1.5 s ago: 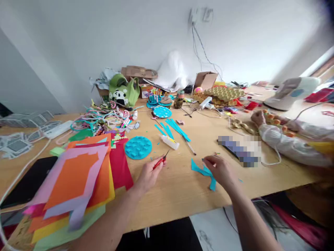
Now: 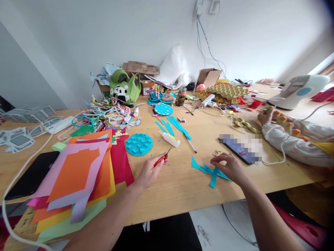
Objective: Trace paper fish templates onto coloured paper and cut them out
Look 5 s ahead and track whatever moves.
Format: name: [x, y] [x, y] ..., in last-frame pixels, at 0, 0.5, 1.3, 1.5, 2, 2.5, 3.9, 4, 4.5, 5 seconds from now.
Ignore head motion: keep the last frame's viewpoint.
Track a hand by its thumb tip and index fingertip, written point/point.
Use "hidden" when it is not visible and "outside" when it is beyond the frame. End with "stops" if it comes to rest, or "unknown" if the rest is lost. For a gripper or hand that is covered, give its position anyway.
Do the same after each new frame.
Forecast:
right hand: [212, 160]/[211, 162] [217, 159]/[211, 161] [217, 162]/[213, 163] [219, 162]/[216, 164] [217, 160]/[215, 161] [217, 162]/[215, 157] [216, 161]/[215, 164] [216, 162]/[214, 163] [214, 159]/[216, 163] [215, 156]/[216, 162]

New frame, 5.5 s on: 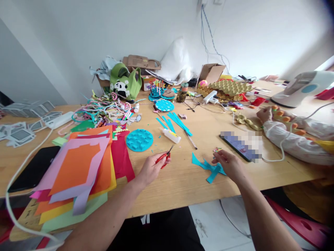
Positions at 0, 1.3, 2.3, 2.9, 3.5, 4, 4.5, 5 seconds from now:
red-handled scissors: [166, 155] [160, 150] [137, 140] [139, 141] [144, 144] [144, 144] [129, 140] [127, 139]
white glue bottle: [172, 135] [172, 135] [172, 135] [172, 135] [166, 131] [148, 117] [152, 119] [152, 119]
left hand: [169, 157]/[170, 154] [158, 147]/[160, 147] [136, 136]/[138, 136] [138, 137]/[140, 138] [142, 138]/[144, 141] [141, 139]/[144, 141] [124, 138]/[123, 137] [123, 137]/[123, 136]
right hand: [213, 153]/[214, 158] [185, 147]/[182, 147] [161, 160]/[163, 162] [183, 154]/[183, 153] [168, 134]/[167, 126] [150, 119]/[151, 115] unknown

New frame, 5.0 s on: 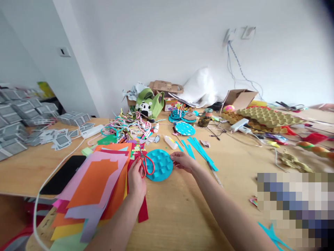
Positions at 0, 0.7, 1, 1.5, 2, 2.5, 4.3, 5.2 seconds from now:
red-handled scissors: [145, 163] [156, 169] [158, 176] [158, 177] [158, 173] [158, 171] [169, 179] [164, 173]
bumpy blue disc: [158, 165] [189, 133] [180, 128] [169, 128] stops
left hand: [141, 160]/[141, 159] [155, 165]/[155, 164] [156, 169]/[156, 168] [156, 171]/[156, 169] [156, 170]/[157, 167] [155, 168]/[157, 165] [166, 175]/[170, 174] [161, 169]/[165, 169]
right hand: [168, 158]/[171, 159] [198, 141]/[202, 142] [184, 129]/[183, 130] [179, 126]/[179, 127] [227, 147]/[225, 146] [215, 242]/[216, 222] unknown

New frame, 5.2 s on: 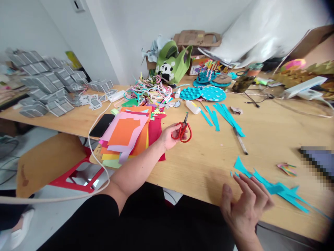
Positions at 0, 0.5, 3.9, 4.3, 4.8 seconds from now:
red-handled scissors: [183, 130] [184, 131] [194, 128] [199, 132] [202, 133]
left hand: [180, 126]/[184, 126] [182, 127]/[185, 126] [190, 124]/[193, 123] [197, 128]/[198, 127] [202, 130]/[202, 129]

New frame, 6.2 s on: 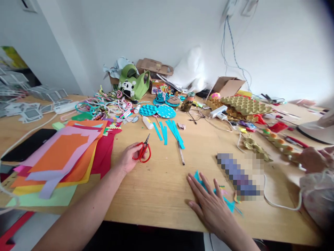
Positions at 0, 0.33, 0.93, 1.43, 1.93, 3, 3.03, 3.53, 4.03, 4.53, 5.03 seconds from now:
white glue bottle: [148, 123] [148, 123] [148, 123] [148, 123] [148, 123] [148, 123] [148, 123] [148, 123] [146, 120] [170, 117] [181, 124]
pile of blue paper scraps: [217, 194] [200, 180] stops
bunch of long blue paper strips: [175, 133] [175, 133] [175, 133] [168, 125] [171, 121] [173, 126] stops
right hand: [189, 201]/[188, 179] [187, 170]/[185, 166] [185, 157]/[187, 160] [159, 123]/[162, 123] [154, 120]/[156, 117] unknown

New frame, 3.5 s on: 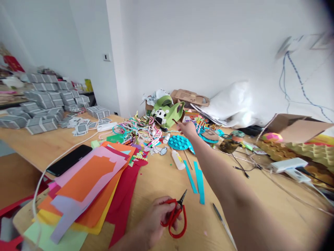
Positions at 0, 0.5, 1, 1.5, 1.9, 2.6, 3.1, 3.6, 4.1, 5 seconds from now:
red-handled scissors: [176, 214] [174, 210] [174, 211] [174, 209] [174, 211] [172, 207] stops
white glue bottle: [177, 160] [176, 156] [210, 159] [225, 172] [231, 194] [232, 193] [232, 193] [231, 184] stops
narrow blue paper strip: [190, 176] [190, 176] [190, 176] [190, 176] [190, 176] [190, 176] [190, 176] [190, 176] [190, 172] [201, 180]
wider blue paper strip: [200, 183] [200, 183] [200, 183] [200, 183] [200, 183] [200, 183] [200, 183] [200, 183] [199, 172] [208, 186]
small pink and white packet: [225, 176] [225, 176] [225, 176] [225, 176] [225, 176] [228, 171] [236, 160] [238, 163] stops
left hand: [176, 203]/[177, 206] [174, 201]/[176, 204] [175, 203]/[176, 204] [174, 200]/[174, 201] [174, 202]/[175, 203] [173, 198]/[173, 199] [172, 198]/[173, 200] [174, 200]/[175, 202] stops
right hand: [180, 125]/[180, 129] [174, 160]/[181, 159] [208, 165]/[214, 171] [226, 175]/[231, 183] [230, 189]/[237, 197] [224, 168]/[226, 168] [235, 161]/[237, 163] [226, 182]/[231, 172] [192, 192]/[188, 182] [218, 204]/[221, 206]

